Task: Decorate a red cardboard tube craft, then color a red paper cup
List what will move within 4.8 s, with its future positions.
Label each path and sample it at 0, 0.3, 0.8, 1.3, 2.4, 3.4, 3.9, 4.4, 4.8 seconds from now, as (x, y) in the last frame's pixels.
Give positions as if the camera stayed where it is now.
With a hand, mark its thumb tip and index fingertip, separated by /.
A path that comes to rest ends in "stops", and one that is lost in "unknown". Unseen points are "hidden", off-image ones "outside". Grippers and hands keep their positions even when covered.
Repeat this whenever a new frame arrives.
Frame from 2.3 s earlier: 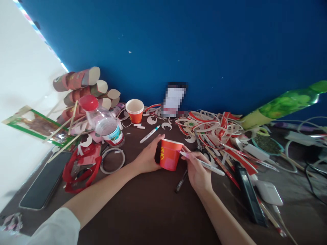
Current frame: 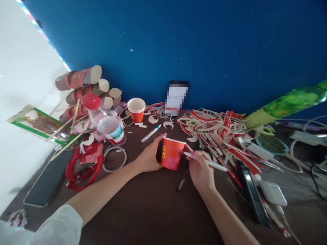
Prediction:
right hand: (195, 151)/(194, 157) (194, 150)/(192, 156) (192, 151)/(192, 159) (188, 153)/(190, 162) (189, 154)/(191, 153) (186, 157)/(188, 157) (182, 162)/(186, 164) (189, 151)/(191, 154) (188, 151)/(190, 154)

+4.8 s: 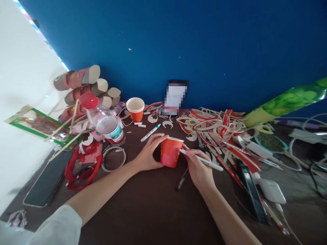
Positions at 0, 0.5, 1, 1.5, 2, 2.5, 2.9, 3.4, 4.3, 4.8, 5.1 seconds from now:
left hand: (168, 164)/(168, 136) (168, 165)/(167, 134) (166, 165)/(162, 133) (166, 166)/(168, 135) stops
right hand: (187, 150)/(189, 153) (185, 154)/(190, 159) (207, 150)/(188, 157) (191, 154)/(192, 154) (190, 153)/(191, 155) (187, 155)/(189, 157) (185, 158)/(188, 160) (187, 153)/(187, 158) (193, 150)/(193, 154) (189, 151)/(191, 156) (187, 153)/(192, 158)

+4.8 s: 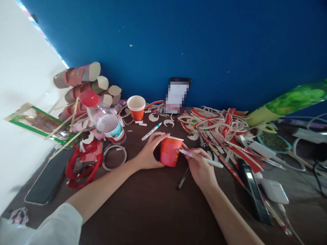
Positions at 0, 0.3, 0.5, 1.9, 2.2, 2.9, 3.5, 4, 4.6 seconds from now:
red paper cup: (171, 152) (170, 151) (170, 151) (166, 146) stops
white marker with pink tip: (201, 159) (201, 160) (200, 161) (183, 169) (187, 166) (186, 168) (184, 170) (185, 166) (183, 170)
left hand: (167, 164)/(170, 134) (167, 164)/(168, 133) (168, 165)/(168, 133) (171, 160)/(160, 135) stops
right hand: (191, 150)/(193, 155) (189, 152)/(193, 157) (187, 153)/(192, 159) (173, 160)/(172, 153) (178, 157)/(176, 149) (176, 158)/(174, 152) (175, 158)/(173, 152) (177, 157)/(175, 150) (174, 160)/(171, 155)

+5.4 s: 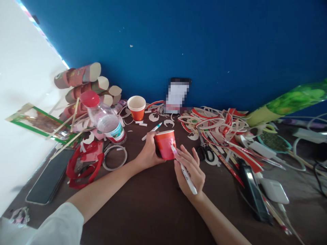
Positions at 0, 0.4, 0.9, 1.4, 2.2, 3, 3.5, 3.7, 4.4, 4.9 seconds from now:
right hand: (176, 159)/(173, 155) (177, 159)/(174, 154) (175, 160)/(172, 156) (177, 159)/(174, 155) (176, 160)/(173, 157) (176, 161)/(174, 158) (178, 160)/(175, 158) (179, 160)/(176, 158) (179, 160)/(176, 160) (178, 162)/(175, 161)

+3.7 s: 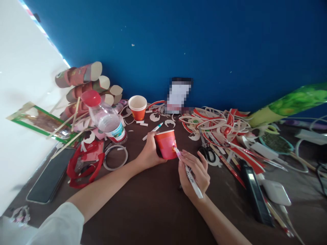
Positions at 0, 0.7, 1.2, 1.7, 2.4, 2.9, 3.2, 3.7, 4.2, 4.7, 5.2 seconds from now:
white marker with pink tip: (189, 174) (190, 174) (187, 177) (190, 175) (188, 178) (189, 183) (189, 183) (191, 183) (188, 178) (188, 177) (190, 175)
right hand: (180, 160)/(177, 158) (180, 161)/(178, 160) (180, 162)/(176, 162) (181, 162)/(178, 162) (180, 163)/(177, 163) (180, 167)/(177, 168) (180, 167)/(177, 168) (183, 166)/(180, 167) (179, 164)/(176, 162) (180, 163)/(177, 161) (182, 161)/(179, 158)

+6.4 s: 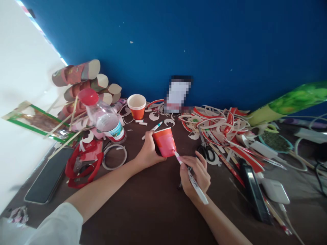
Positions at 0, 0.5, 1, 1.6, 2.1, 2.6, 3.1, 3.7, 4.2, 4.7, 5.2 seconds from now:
red paper cup: (165, 142) (165, 142) (165, 142) (172, 147) (174, 150) stops
white marker with pink tip: (191, 178) (193, 177) (190, 180) (206, 160) (205, 159) (204, 162) (203, 162) (206, 163) (205, 159) (206, 161) (204, 163)
left hand: (169, 155)/(157, 132) (169, 156)/(157, 131) (168, 155)/(157, 131) (169, 158)/(166, 129) (170, 161)/(170, 132) stops
right hand: (182, 164)/(178, 161) (184, 163)/(180, 161) (182, 165)/(178, 164) (196, 152)/(197, 153) (196, 146)/(197, 156) (190, 150)/(196, 161) (191, 149)/(195, 161) (195, 150)/(197, 160) (199, 146)/(197, 154) (195, 148)/(194, 158) (191, 152)/(194, 163)

